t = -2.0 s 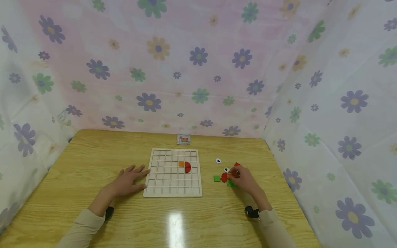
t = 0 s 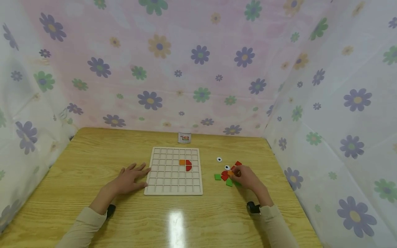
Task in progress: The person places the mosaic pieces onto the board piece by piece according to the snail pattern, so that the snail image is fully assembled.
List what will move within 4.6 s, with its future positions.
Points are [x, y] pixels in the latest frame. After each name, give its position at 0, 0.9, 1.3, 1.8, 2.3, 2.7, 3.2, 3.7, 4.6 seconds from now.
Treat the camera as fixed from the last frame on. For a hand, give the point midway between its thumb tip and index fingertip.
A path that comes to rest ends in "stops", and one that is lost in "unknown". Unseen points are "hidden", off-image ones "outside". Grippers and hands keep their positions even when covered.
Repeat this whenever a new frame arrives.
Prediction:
orange square tile: [230, 173] [204, 173] [190, 168] [183, 168] stops
right hand: [235, 176] [207, 175] [193, 171] [186, 170] [186, 170] [185, 170] [187, 169] [205, 169] [229, 180]

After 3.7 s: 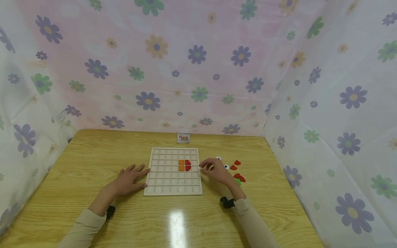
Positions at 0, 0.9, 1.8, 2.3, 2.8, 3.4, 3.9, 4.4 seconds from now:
red quarter-circle tile: [224, 177] [224, 177] [218, 172] [199, 174] [182, 163] [176, 162] stops
right hand: [204, 169] [228, 179] [221, 174] [201, 176] [184, 166] [177, 164] stops

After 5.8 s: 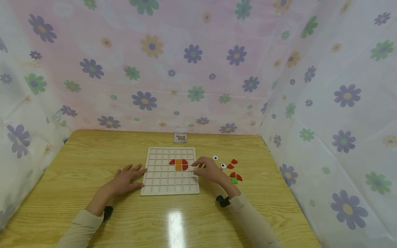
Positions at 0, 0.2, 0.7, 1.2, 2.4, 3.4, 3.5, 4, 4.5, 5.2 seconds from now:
red quarter-circle tile: [218, 170] [218, 170] [218, 170] [218, 171] [215, 172] [211, 175] [211, 175] [210, 176] [210, 174] [214, 174]
green square tile: [213, 175] [213, 175] [213, 175] [213, 175] [211, 177] [207, 180] stops
right hand: [196, 170] [207, 172] [224, 171] [222, 174] [218, 171] [216, 176] [215, 177] [212, 179] [213, 176] [217, 176]

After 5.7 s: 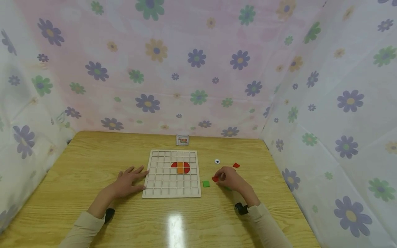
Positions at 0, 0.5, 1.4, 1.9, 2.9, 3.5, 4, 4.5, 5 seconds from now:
red quarter-circle tile: [215, 179] [214, 180] [205, 175] [193, 171] [175, 169] stops
right hand: [219, 181] [219, 183] [206, 178] [196, 174] [177, 172] [176, 172] [177, 172] [184, 171] [213, 177]

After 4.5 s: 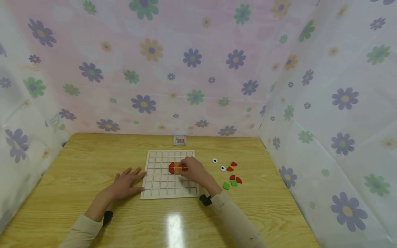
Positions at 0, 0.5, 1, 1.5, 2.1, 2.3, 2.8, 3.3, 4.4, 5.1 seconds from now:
red quarter-circle tile: [239, 180] [239, 180] [239, 180] [239, 180] [239, 181] [239, 181] [240, 180] [226, 183] [206, 183] [194, 178]
right hand: [182, 171] [211, 177] [241, 179] [242, 181] [241, 183] [241, 184] [241, 182] [225, 186] [206, 186] [194, 181]

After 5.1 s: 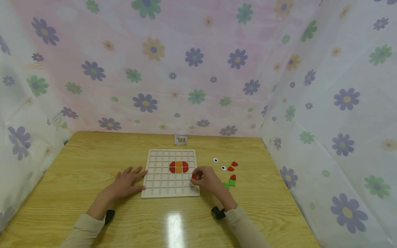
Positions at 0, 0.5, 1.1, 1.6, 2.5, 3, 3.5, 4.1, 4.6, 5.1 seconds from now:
red quarter-circle tile: [195, 177] [188, 175] stops
right hand: [194, 180] [188, 178] [185, 178] [186, 178] [198, 177] [225, 176] [236, 183] [236, 185] stops

